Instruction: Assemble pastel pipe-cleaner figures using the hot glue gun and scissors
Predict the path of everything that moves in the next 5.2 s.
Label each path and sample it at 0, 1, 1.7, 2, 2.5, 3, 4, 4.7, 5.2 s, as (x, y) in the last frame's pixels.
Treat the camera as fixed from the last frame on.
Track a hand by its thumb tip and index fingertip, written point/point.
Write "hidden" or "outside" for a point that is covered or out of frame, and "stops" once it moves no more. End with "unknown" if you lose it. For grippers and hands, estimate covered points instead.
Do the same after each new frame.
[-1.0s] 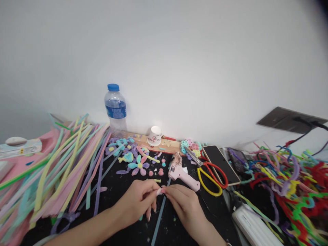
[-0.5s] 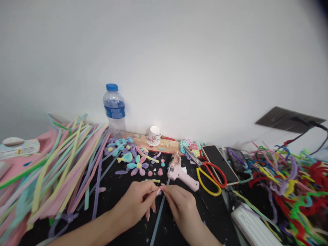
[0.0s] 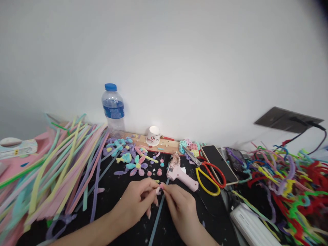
scissors with red and yellow handles: (203, 169) (203, 169) (202, 167) (202, 168) (184, 184) (172, 189) stops
small pink pipe-cleaner piece: (159, 187) (160, 190) (153, 174) (151, 173) (149, 171) stops
left hand: (159, 189)/(159, 195) (159, 189)/(160, 191) (153, 175)/(152, 174) (151, 174)/(150, 171) (149, 170)/(145, 167) (145, 171)/(138, 168) stops
right hand: (167, 193)/(159, 189) (164, 189)/(156, 203) (207, 175)/(207, 164) (207, 175)/(208, 168) (182, 190)/(187, 187) (172, 198)/(176, 191) (170, 199)/(175, 195) (170, 198)/(177, 199) (169, 199)/(179, 202)

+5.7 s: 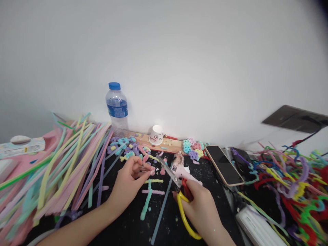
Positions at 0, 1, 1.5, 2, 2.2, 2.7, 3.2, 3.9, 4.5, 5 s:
scissors with red and yellow handles: (180, 187) (209, 163) (212, 169) stops
small pink pipe-cleaner piece: (152, 171) (157, 168) (163, 175) (169, 180) (173, 179) (174, 178) (169, 181) (163, 186) stops
left hand: (151, 170)/(141, 167) (155, 169)/(151, 165) (157, 173)/(160, 169) (158, 173)/(161, 171) (157, 171)/(159, 169) (154, 166)/(150, 176) (157, 172)/(154, 183) (166, 187)/(164, 194) (164, 185)/(164, 191) (163, 186)/(162, 194)
right hand: (178, 192)/(187, 199) (211, 167)/(212, 160) (168, 183)/(164, 173) (171, 181)/(168, 180) (174, 181)/(172, 179) (175, 178)/(174, 180) (171, 183)/(168, 181) (164, 191)/(160, 182) (166, 189)/(162, 183) (166, 189)/(161, 184)

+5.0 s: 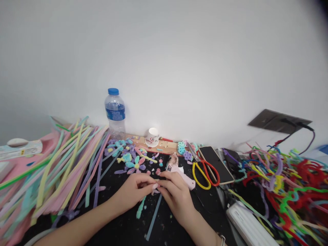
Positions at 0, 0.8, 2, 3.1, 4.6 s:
mint pipe-cleaner figure with yellow and lilac crossbars: (142, 205) (142, 205) (142, 205) (142, 205) (153, 179)
small pink pipe-cleaner piece: (157, 183) (157, 183) (178, 198) stops
left hand: (158, 184)/(157, 192) (157, 184)/(157, 192) (146, 165)/(143, 177) (143, 162)/(142, 173) (150, 170)/(147, 171)
right hand: (161, 187)/(156, 182) (161, 187)/(156, 187) (166, 170)/(161, 167) (184, 177)/(182, 164) unknown

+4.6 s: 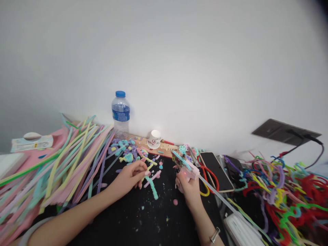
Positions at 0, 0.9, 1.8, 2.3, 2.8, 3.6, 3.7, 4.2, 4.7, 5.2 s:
pink hot glue gun: hidden (176, 175) (176, 174) (177, 174) (187, 172) (183, 164) stops
mint pipe-cleaner figure with yellow and lilac crossbars: (151, 182) (149, 177) (150, 176) (150, 176) (147, 174) (144, 174) (146, 174) (149, 175) (146, 168) (147, 168)
small pink pipe-cleaner piece: (175, 202) (175, 202) (175, 202) (175, 202) (175, 202) (175, 202) (175, 200) (178, 171) (160, 162) (158, 173)
left hand: (149, 172)/(146, 173) (148, 169)/(149, 168) (147, 170)/(150, 167) (147, 170)/(150, 168) (145, 166)/(147, 165) (145, 165)/(147, 163) (146, 166)/(148, 165) (148, 169)/(149, 167) (145, 164)/(145, 161) (145, 164)/(146, 161)

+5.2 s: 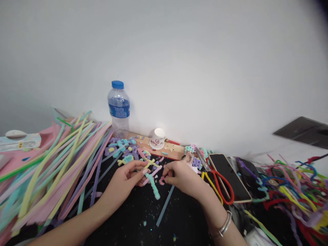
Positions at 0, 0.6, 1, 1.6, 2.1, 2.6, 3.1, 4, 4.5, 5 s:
mint pipe-cleaner figure with yellow and lilac crossbars: (151, 179) (151, 181) (152, 183) (153, 184) (152, 186) (152, 187) (152, 187) (149, 182) stops
small pink pipe-cleaner piece: (163, 178) (171, 163) (161, 170) (157, 172) (157, 172) (157, 172) (157, 171) (152, 168) stops
left hand: (148, 169)/(148, 165) (148, 171)/(149, 167) (149, 172)/(150, 168) (149, 174)/(151, 169) (149, 174)/(153, 171) (149, 175)/(153, 171) (148, 175)/(153, 171) (145, 170)/(148, 165) stops
right hand: (167, 178)/(166, 180) (172, 166)/(170, 165) (163, 174)/(159, 171) (159, 175)/(155, 172) (158, 173)/(156, 172) (158, 173)/(157, 173) (159, 172)/(156, 172) (174, 190)/(161, 194) (176, 188)/(162, 192) (177, 198)/(161, 197)

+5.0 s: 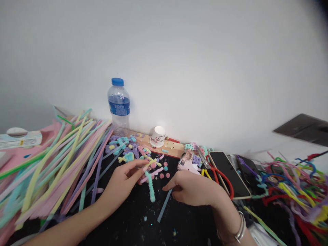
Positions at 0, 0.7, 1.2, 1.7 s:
mint pipe-cleaner figure with yellow and lilac crossbars: (150, 179) (151, 182) (149, 195) (149, 195)
small pink pipe-cleaner piece: (153, 165) (155, 168) (157, 182) (157, 182)
left hand: (146, 167)/(150, 163) (150, 170)/(154, 167) (152, 180)/(155, 179) (152, 200)/(142, 205)
right hand: (177, 193)/(161, 193) (181, 201)/(167, 206) (188, 188)/(181, 193) (188, 185)/(194, 193)

